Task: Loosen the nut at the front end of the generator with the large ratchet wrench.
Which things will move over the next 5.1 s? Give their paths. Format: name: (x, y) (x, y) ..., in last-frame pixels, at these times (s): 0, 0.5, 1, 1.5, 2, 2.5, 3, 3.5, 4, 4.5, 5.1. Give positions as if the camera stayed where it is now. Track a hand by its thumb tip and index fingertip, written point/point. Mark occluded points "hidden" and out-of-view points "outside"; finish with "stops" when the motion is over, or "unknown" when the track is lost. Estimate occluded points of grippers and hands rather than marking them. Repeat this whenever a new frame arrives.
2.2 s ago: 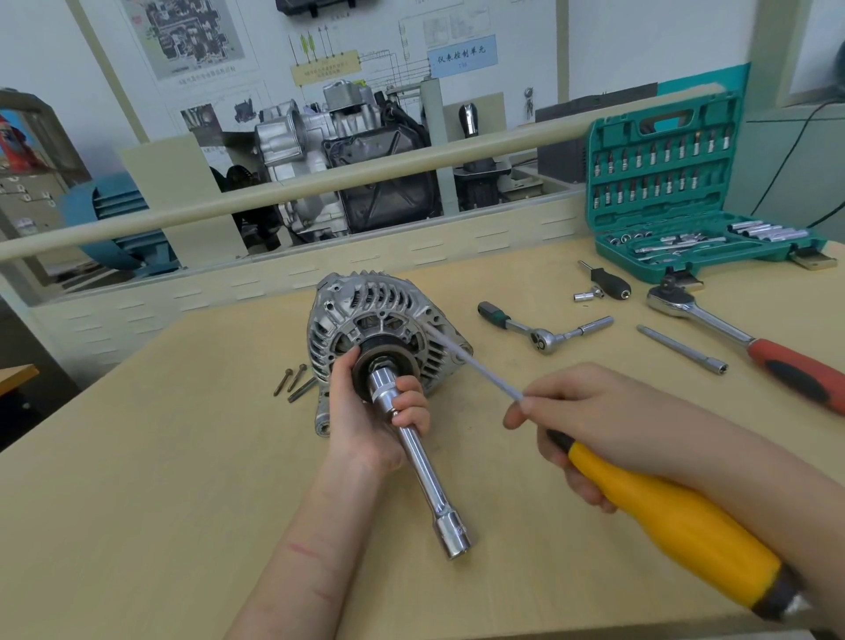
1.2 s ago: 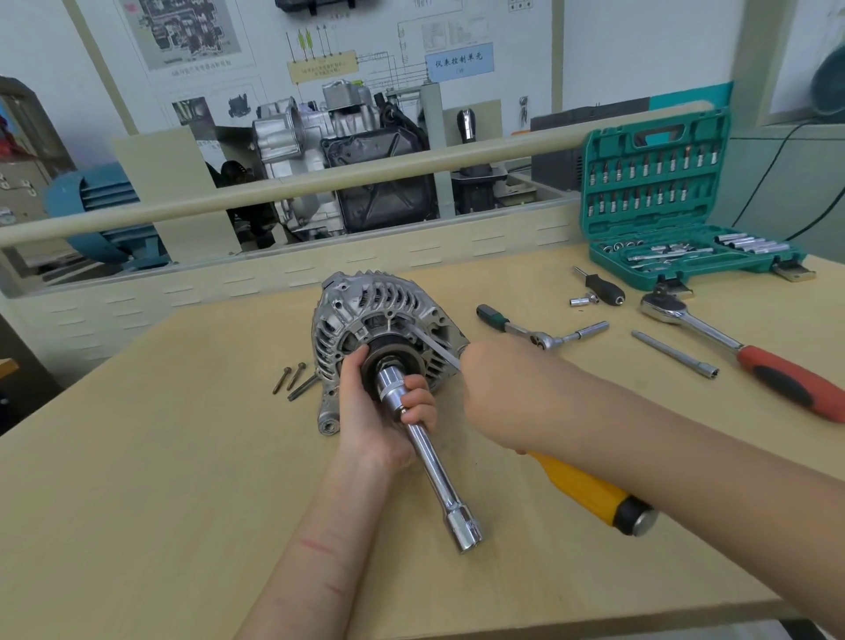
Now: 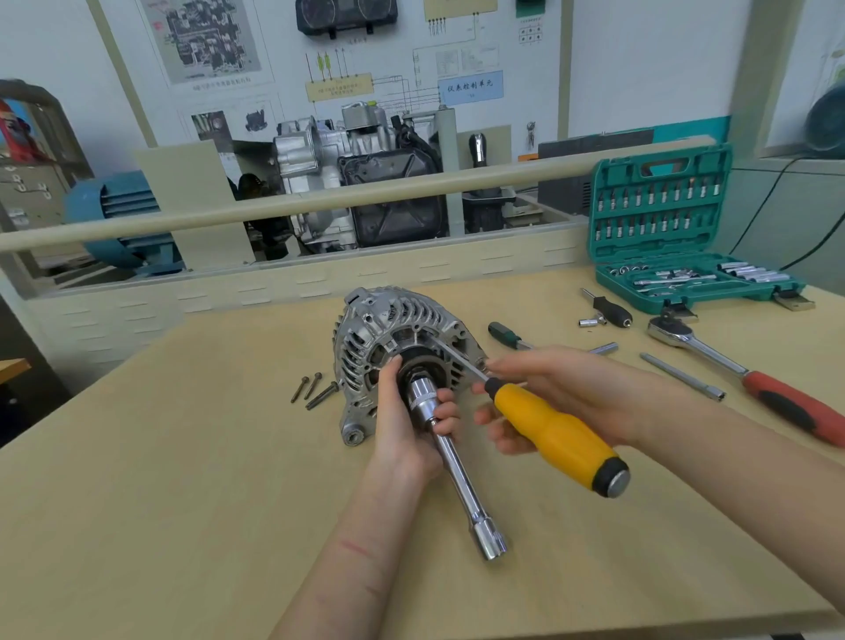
yellow-handled screwdriver: (516, 402) (521, 395) (512, 384) stops
large chrome socket with extension bar: (453, 463) (461, 455) (468, 437) (459, 426) (458, 427) (465, 410) (445, 423) (444, 426) (457, 420) (463, 414) (446, 410)
black pulley: (421, 371) (425, 369) (428, 373) (433, 374) (433, 375) (440, 373) (441, 374) (436, 373) (437, 373) (417, 372) (419, 368)
silver generator rear housing: hidden hidden (351, 333) (349, 333) (343, 332) (343, 334) (344, 334) (342, 333) (340, 331) stops
left hand: (408, 352)/(446, 384) (412, 350)/(446, 384) (418, 339)/(455, 370) (427, 339)/(447, 357) (426, 340)/(453, 362) (431, 338)/(445, 359) (430, 339)/(446, 358) (427, 339)/(440, 357) (427, 339)/(443, 363) (436, 332)/(457, 366) (451, 350)/(454, 372)
right hand: (469, 375)/(463, 403) (535, 370)/(497, 415) (465, 446)/(449, 456) (447, 419)/(458, 434) (432, 411)/(438, 428) (474, 448)/(475, 446) (444, 428)/(424, 429) (467, 409)/(437, 432) (434, 396)/(441, 430) (451, 407)/(453, 427) (427, 408)/(422, 432)

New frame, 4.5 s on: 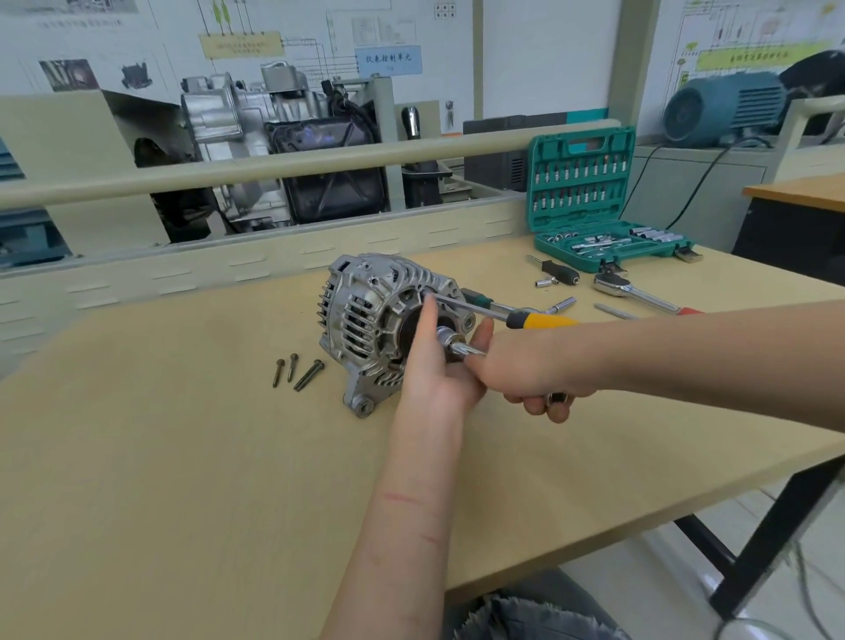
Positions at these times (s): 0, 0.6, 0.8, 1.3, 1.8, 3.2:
large chrome socket with extension bar: (491, 363) (482, 359) (479, 362) (484, 354) (486, 364) (513, 410)
left hand: (452, 289)/(473, 321) (465, 307)/(478, 325) (457, 309)/(483, 325) (468, 318)/(496, 325) (465, 318)/(489, 330) (456, 346)/(474, 354)
right hand: (476, 359)/(486, 376) (473, 357)/(479, 377) (498, 380)/(498, 386) (496, 359)/(491, 358) (492, 361)/(482, 336) (536, 430)/(521, 434)

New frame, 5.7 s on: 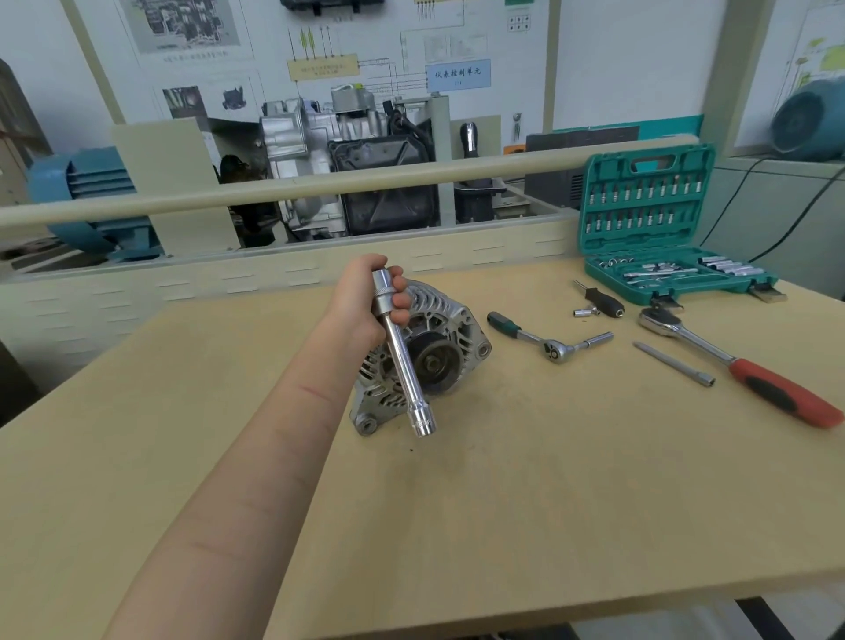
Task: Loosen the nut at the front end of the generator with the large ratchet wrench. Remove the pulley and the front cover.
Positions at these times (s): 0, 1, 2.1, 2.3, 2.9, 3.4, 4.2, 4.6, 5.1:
large chrome socket with extension bar: (400, 352) (409, 350) (494, 373) (497, 370) (498, 372) (500, 371) (637, 360) (650, 362) (661, 365)
dark flanged nut: hidden hidden (319, 307) (277, 348) (292, 419) stops
left hand: (391, 262)/(396, 272) (390, 264)/(396, 271) (313, 278)/(330, 293) (272, 334)/(295, 339) (308, 422)/(298, 407) (301, 395)/(287, 387) (438, 377)/(433, 365) (435, 378)/(407, 332) (412, 405)/(397, 336)

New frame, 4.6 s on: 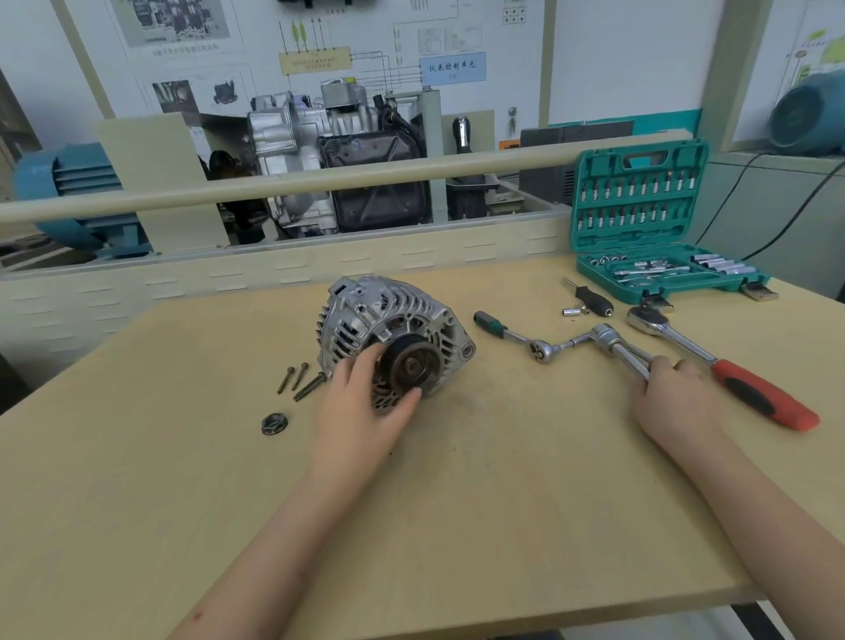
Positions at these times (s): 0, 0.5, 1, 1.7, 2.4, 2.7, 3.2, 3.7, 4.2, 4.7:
black pulley: (411, 364) (415, 362) (410, 363) (408, 369) (458, 445) (492, 432) (308, 440) (237, 439) stops
left hand: (415, 382)/(387, 334) (393, 408)/(376, 338) (384, 383)/(374, 308) (391, 383)/(373, 308) (407, 380)/(382, 297) (412, 385)/(380, 312) (331, 458)/(310, 411) (263, 446)/(217, 391) (331, 379)/(289, 329) (389, 340)/(328, 292)
right hand: (648, 378)/(657, 372) (394, 369)/(438, 332) (379, 375)/(424, 347) (392, 388)/(413, 343) (420, 475)/(455, 415) (453, 457)/(488, 397) (335, 473)/(360, 383) (379, 420)/(405, 369) (395, 367)/(413, 354) (389, 357)/(408, 366)

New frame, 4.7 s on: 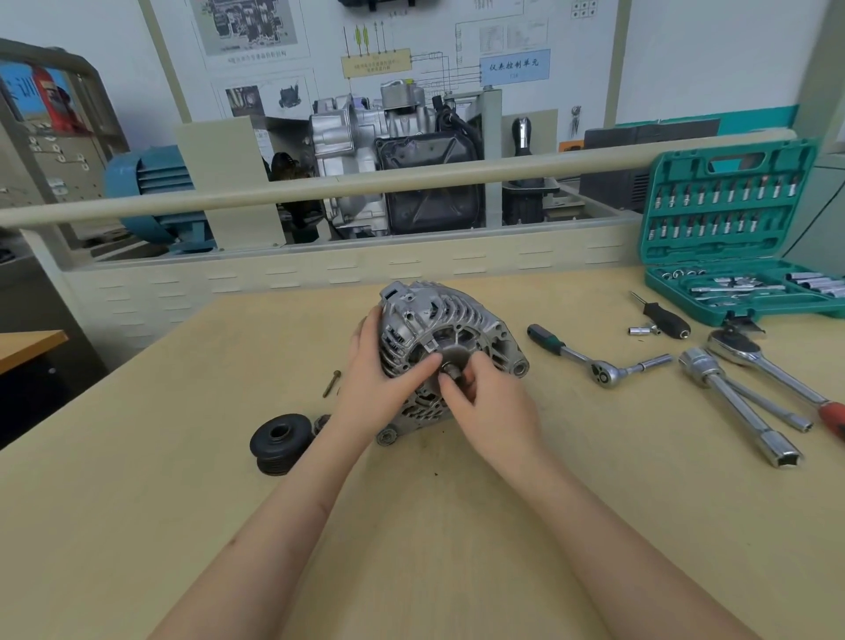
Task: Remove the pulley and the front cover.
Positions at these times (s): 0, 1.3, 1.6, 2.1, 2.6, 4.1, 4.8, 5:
generator front cover with rotor: (448, 354) (465, 393) (461, 393) (481, 327) (481, 320) (470, 246) (470, 220) (462, 222)
silver generator rear housing: hidden hidden hidden (493, 383) (491, 373) (469, 371) stops
left hand: (440, 353)/(380, 298) (440, 404)/(426, 380) (428, 398)/(380, 445) (436, 297)/(414, 343) (381, 305)/(415, 298) (401, 207)/(424, 207) (408, 154)/(408, 167) (390, 165)/(422, 186)
right hand: (439, 370)/(459, 381) (516, 392)/(524, 380) (518, 370)/(555, 411) (542, 311)/(548, 339) (584, 269)/(550, 298) (536, 180)/(532, 205) (571, 123)/(539, 147) (542, 139)/(505, 165)

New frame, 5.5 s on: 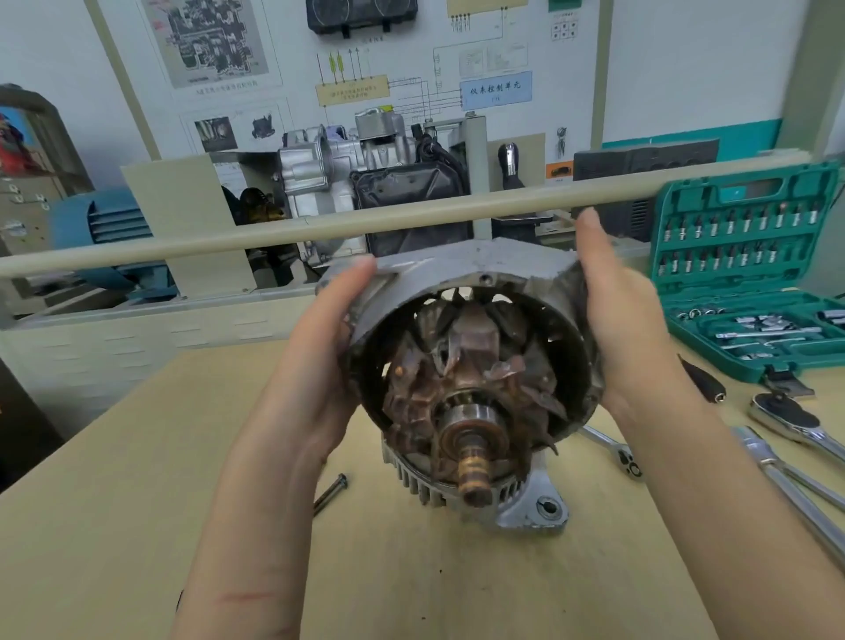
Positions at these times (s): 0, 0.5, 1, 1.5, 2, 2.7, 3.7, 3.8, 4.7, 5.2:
generator front cover with rotor: (469, 359) (466, 374) (361, 440) outside (304, 589) (267, 557) (256, 584) stops
silver generator rear housing: (473, 500) (473, 500) (473, 500) (473, 500) (473, 500) (473, 500) (524, 560) (529, 550) (490, 581) (518, 592)
stator ring with copper windings: (446, 447) (446, 447) (446, 447) (446, 447) (446, 447) (446, 447) (488, 446) (495, 437) (590, 426) (537, 404)
left hand: (397, 268)/(424, 291) (407, 283)/(432, 321) (290, 350)/(332, 387) (200, 567)/(262, 607) (243, 491)/(288, 533) (215, 455)/(229, 511) (584, 547)/(595, 582) (575, 565)/(590, 589) outside/(425, 512) (505, 590)/(438, 506)
right hand: (570, 211)/(540, 280) (552, 246)/(487, 297) (439, 333)/(421, 350) (354, 541)/(326, 572) (370, 510)/(357, 510) (367, 520)/(365, 519) (487, 380)/(535, 453) (492, 380)/(542, 450) (603, 345)/(610, 375) (552, 329)/(546, 378)

